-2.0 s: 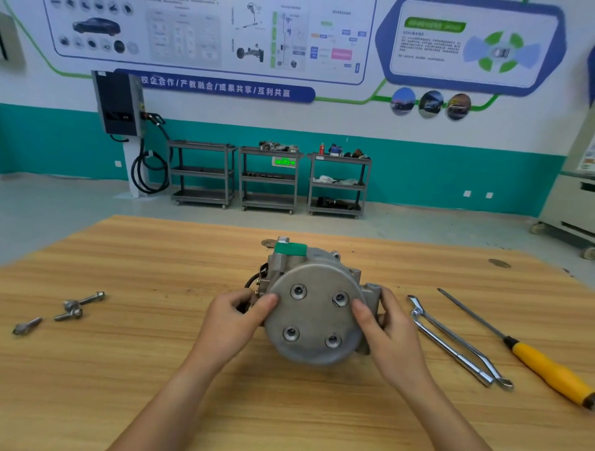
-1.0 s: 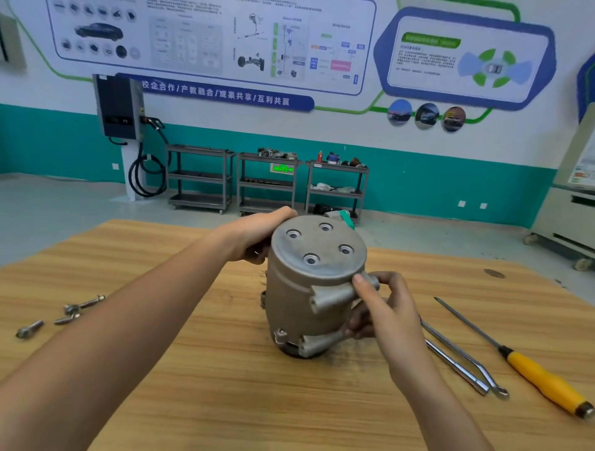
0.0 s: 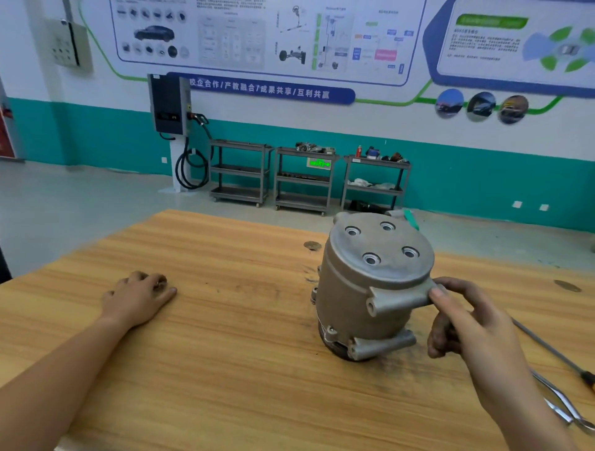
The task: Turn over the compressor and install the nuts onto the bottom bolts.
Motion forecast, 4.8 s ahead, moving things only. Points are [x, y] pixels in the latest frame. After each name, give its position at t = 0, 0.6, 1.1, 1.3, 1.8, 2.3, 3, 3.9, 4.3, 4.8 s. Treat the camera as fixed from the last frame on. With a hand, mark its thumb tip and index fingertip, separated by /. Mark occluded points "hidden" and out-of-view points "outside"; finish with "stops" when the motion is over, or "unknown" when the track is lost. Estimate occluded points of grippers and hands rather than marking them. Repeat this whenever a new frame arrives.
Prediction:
gray metal compressor: [370, 284] [361, 283] [361, 283] [361, 283] [361, 283] [361, 283] [355, 282] [356, 275] stops
silver bolt: hidden [175, 295] [208, 296] [223, 296] [263, 296] [342, 214] [325, 219] stops
silver bolt: [116, 309] [116, 309] [116, 309] [116, 309] [266, 352] [388, 197] [386, 221] stops
silver bolt: hidden hidden hidden hidden hidden hidden hidden hidden [388, 190] [356, 199]
left hand: [176, 288]/[163, 279] [185, 290]/[166, 306] [249, 282]/[240, 312] [278, 285]/[271, 317] [257, 285]/[266, 285] [338, 193]/[343, 203] [325, 187]/[330, 184] [373, 241]/[399, 270] [315, 171]/[350, 196] [289, 214]/[308, 225]
right hand: [429, 288]/[427, 287] [405, 302]/[404, 307] [384, 338]/[385, 345] [300, 369]/[293, 370] [266, 341]/[263, 333] [377, 194]/[377, 182] [365, 215]/[359, 187] [330, 312]/[320, 306] [392, 183]/[384, 192] [356, 188]/[359, 198]

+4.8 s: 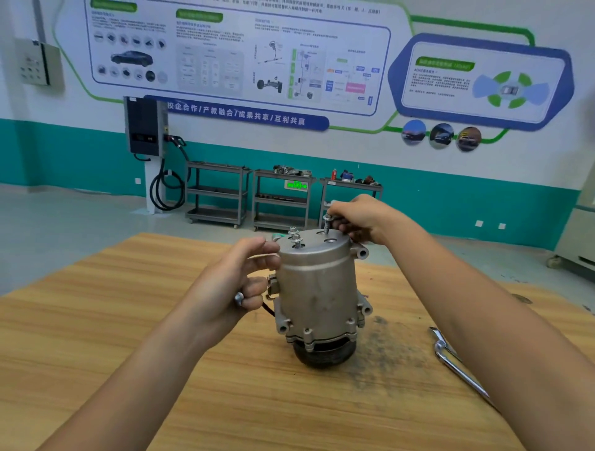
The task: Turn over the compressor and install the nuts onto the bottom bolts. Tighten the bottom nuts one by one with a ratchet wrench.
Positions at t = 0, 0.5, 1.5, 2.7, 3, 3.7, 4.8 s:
gray metal compressor: [318, 294] [320, 293] [368, 308] [359, 309] [352, 308] stops
chrome L-shaped socket wrench: [462, 372] [462, 372] [462, 372] [462, 372] [462, 372] [462, 372] [417, 204]
silver bolt: [327, 224] [331, 225] hidden [390, 255] stops
silver bolt: [239, 299] hidden hidden [406, 248] [369, 272] stops
left hand: [266, 240]/[282, 250] [322, 284]/[327, 252] [343, 270]/[354, 269] [335, 305]/[349, 275] [338, 311]/[354, 283] [330, 301]/[351, 281] [345, 291]/[360, 281]
right hand: [328, 214]/[330, 223] [331, 214]/[334, 223] [365, 259]/[372, 262] [397, 247]/[402, 227] [360, 256]/[362, 250] [459, 336]/[446, 330] [388, 193]/[389, 187]

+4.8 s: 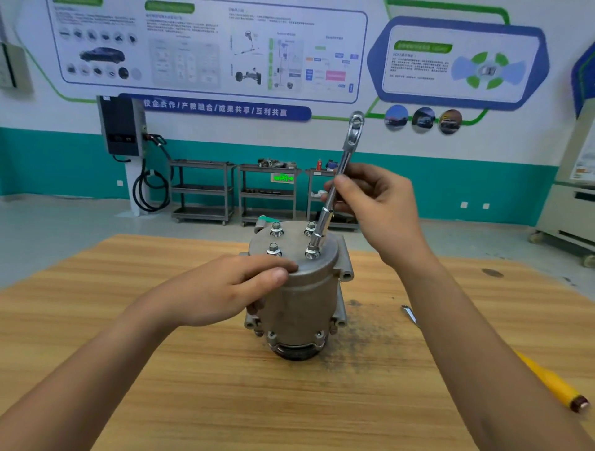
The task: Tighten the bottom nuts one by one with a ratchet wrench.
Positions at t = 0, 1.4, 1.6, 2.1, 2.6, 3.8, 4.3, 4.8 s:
chrome L-shaped socket wrench: [337, 181] [327, 191] [322, 193] [324, 194] [307, 199] [302, 192] [282, 200] [279, 188]
silver bolt: [312, 252] [320, 261] [316, 261] [314, 263] [302, 263] [291, 258] [282, 254] [281, 249]
left hand: [283, 273]/[307, 264] [324, 116]/[336, 153] [356, 110]/[352, 142] [340, 126]/[344, 141] [358, 106]/[337, 135] [328, 113]/[317, 140] [350, 129]/[330, 143] [288, 117]/[304, 144]
right hand: [332, 175]/[330, 169] [315, 204]/[310, 216] [311, 206]/[311, 215] [302, 207]/[314, 213] [297, 215]/[294, 216] [289, 203]/[294, 204] [285, 200]/[288, 201] [276, 195]/[277, 194]

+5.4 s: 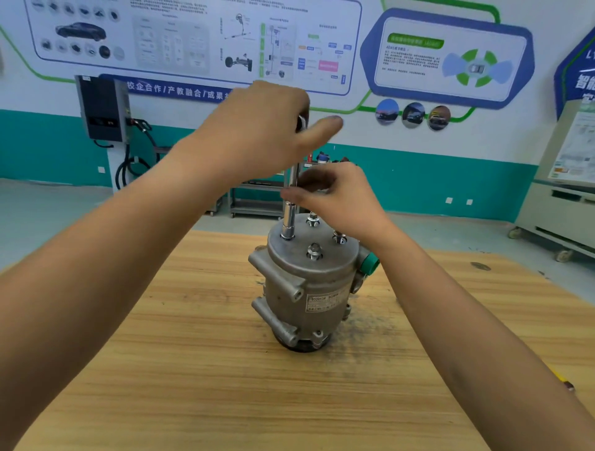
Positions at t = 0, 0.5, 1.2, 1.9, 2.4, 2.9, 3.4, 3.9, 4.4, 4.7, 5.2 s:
chrome L-shaped socket wrench: [293, 174] [292, 173] [302, 177] [306, 219] [346, 188] [324, 210] [337, 190] [320, 194] [326, 204] [334, 204] [291, 173]
silver bolt: [287, 236] [291, 233] [295, 238] [300, 249] [323, 252] [312, 254] [317, 252] [307, 243] [314, 253] [322, 256] [337, 252]
left hand: [342, 106]/[300, 128] [308, 83]/[314, 114] [312, 101]/[317, 128] [401, 121]/[355, 154] [365, 87]/[365, 133] [393, 92]/[375, 151] [364, 79]/[364, 129] [310, 82]/[329, 127] [331, 98]/[339, 145] [353, 127]/[345, 149] [285, 70]/[283, 108]
right hand: [278, 187]/[285, 190] [284, 191]/[280, 185] [286, 192]/[287, 187] [303, 205]/[310, 205] [321, 201]/[323, 207] [315, 216]/[315, 211] [324, 213]/[318, 204] [272, 272]/[346, 209] [305, 303]/[374, 241] [334, 299]/[362, 227] [361, 287]/[352, 218]

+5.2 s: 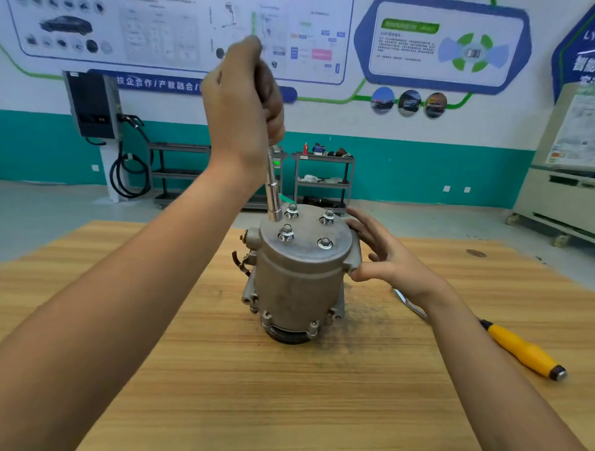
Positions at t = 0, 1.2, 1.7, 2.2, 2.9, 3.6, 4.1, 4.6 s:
chrome L-shaped socket wrench: [270, 163] [299, 169] [318, 175] [313, 190] [324, 170] [333, 169] [333, 172] [331, 186]
silver bolt: [285, 232] [291, 243] [308, 248] [310, 246] [317, 245] [323, 245] [322, 247] [326, 245]
left hand: [258, 54]/[256, 94] [339, 111]/[336, 117] [333, 79]/[338, 106] [375, 100]/[346, 130] [336, 87]/[358, 110] [342, 77]/[347, 118] [349, 89]/[349, 108] [403, 109]/[377, 139]
right hand: [349, 278]/[340, 209] [278, 189]/[287, 184] [297, 188]/[303, 183] [298, 192]/[304, 186] [308, 200]/[297, 199] [315, 195]/[318, 190] [319, 194]/[317, 172] [312, 192]/[307, 193]

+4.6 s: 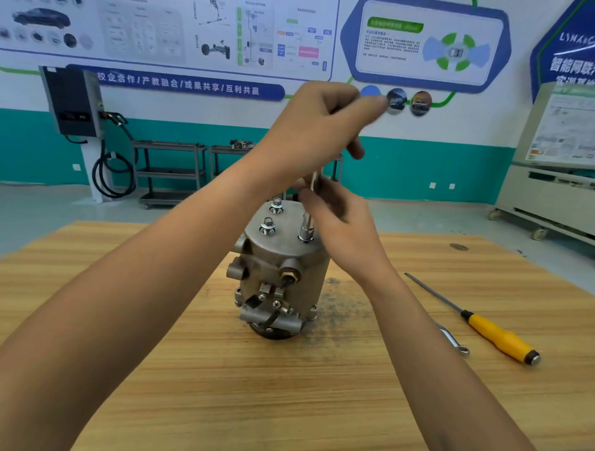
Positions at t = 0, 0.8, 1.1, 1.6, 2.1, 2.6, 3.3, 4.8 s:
gray metal compressor: [282, 270] [283, 273] [289, 274] [287, 269] [280, 270] [280, 270] [262, 270] [272, 274]
chrome L-shaped socket wrench: [313, 181] [307, 215] [319, 214] [334, 165] [301, 163] [269, 164] [292, 165] [291, 189]
silver bolt: [306, 238] [301, 240] [311, 239] [320, 228] [292, 211] [260, 218] [287, 228] [290, 218]
left hand: [381, 105]/[356, 134] [383, 86]/[361, 137] [368, 90]/[377, 132] [330, 87]/[340, 123] [315, 79]/[335, 110] [290, 87]/[312, 117] [332, 103]/[336, 139] [266, 81]/[296, 109]
right hand: [295, 188]/[290, 188] [298, 195]/[308, 199] [253, 261]/[323, 195] [315, 263]/[338, 213] [300, 249]/[333, 199] [347, 228]/[368, 222] [267, 259]/[315, 204] [274, 281]/[323, 204]

